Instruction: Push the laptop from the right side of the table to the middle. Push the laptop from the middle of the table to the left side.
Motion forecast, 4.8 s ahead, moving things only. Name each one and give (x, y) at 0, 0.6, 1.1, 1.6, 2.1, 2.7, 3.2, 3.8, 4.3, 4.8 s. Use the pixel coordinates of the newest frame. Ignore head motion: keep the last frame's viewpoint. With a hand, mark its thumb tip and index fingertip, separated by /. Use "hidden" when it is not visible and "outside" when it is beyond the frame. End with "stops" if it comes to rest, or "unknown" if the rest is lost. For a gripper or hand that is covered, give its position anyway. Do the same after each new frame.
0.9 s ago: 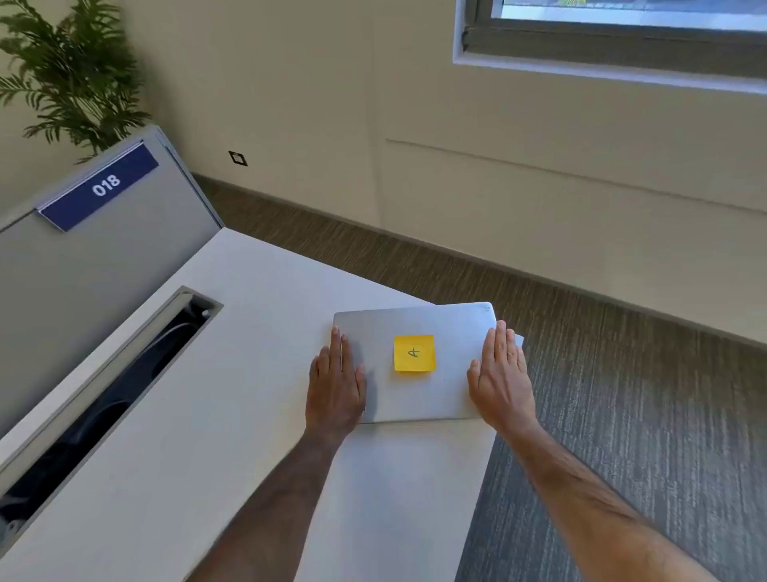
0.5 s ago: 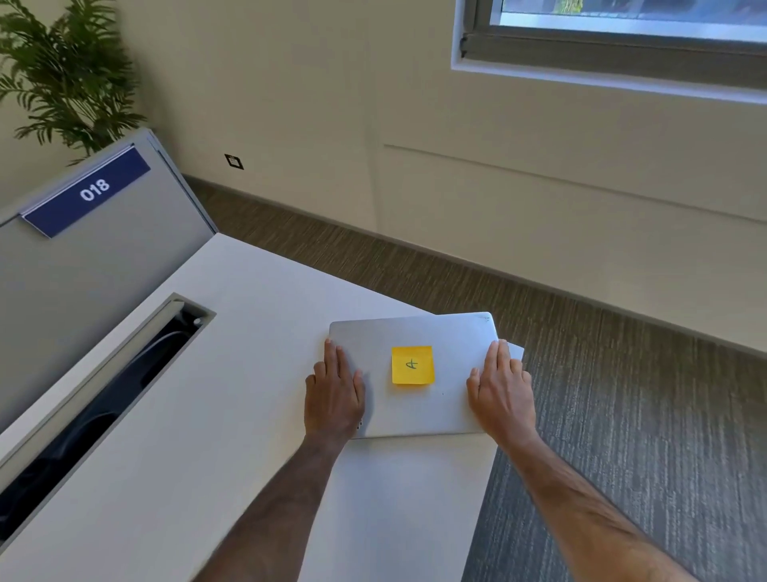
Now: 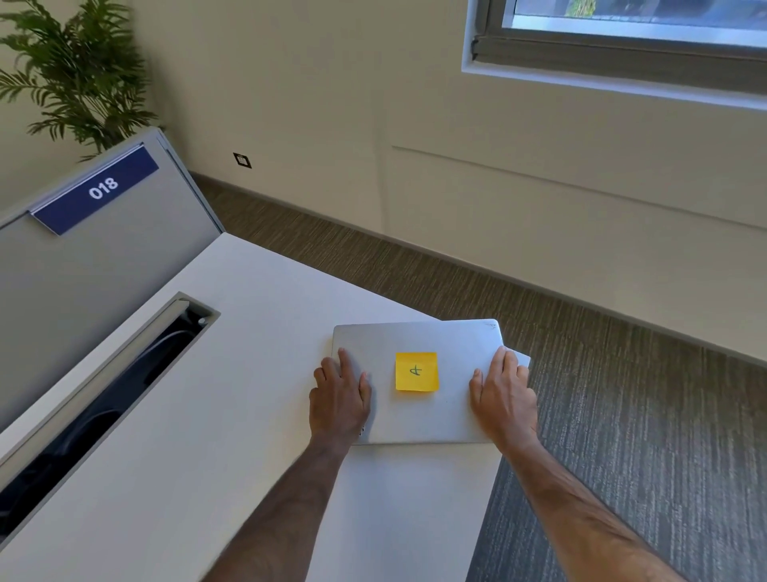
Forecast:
silver laptop with yellow sticky note: (418, 379) (419, 379) (416, 381) (388, 398) (330, 426) (259, 473) (185, 523) outside outside outside
left hand: (363, 380)/(339, 362) (368, 365)/(336, 356) (361, 362)/(325, 354) (329, 383)/(287, 373) (264, 418)/(215, 412) (178, 475)/(123, 475) (89, 542)/(28, 549) outside outside outside
right hand: (479, 377)/(504, 360) (480, 372)/(506, 351) (477, 368)/(501, 344) (451, 375)/(469, 350) (395, 395)/(415, 363) (325, 430)/(349, 390) (256, 467)/(280, 419) (167, 529)/(195, 474) outside/(143, 539) outside/(136, 579)

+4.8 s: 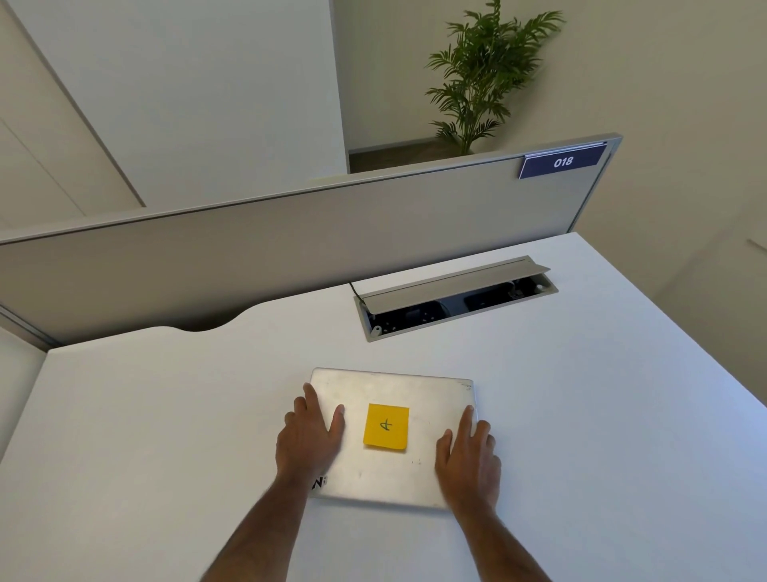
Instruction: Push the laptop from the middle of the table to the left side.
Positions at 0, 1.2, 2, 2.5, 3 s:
silver laptop with yellow sticky note: (389, 437) (388, 438) (355, 438) stops
left hand: (338, 408)/(303, 390) (337, 414)/(307, 414) (301, 433)/(269, 442) (296, 438)/(262, 449) (295, 438)/(257, 446)
right hand: (447, 442)/(469, 421) (439, 438)/(469, 417) (409, 419)/(426, 391) (404, 419)/(420, 389) (403, 421)/(420, 394)

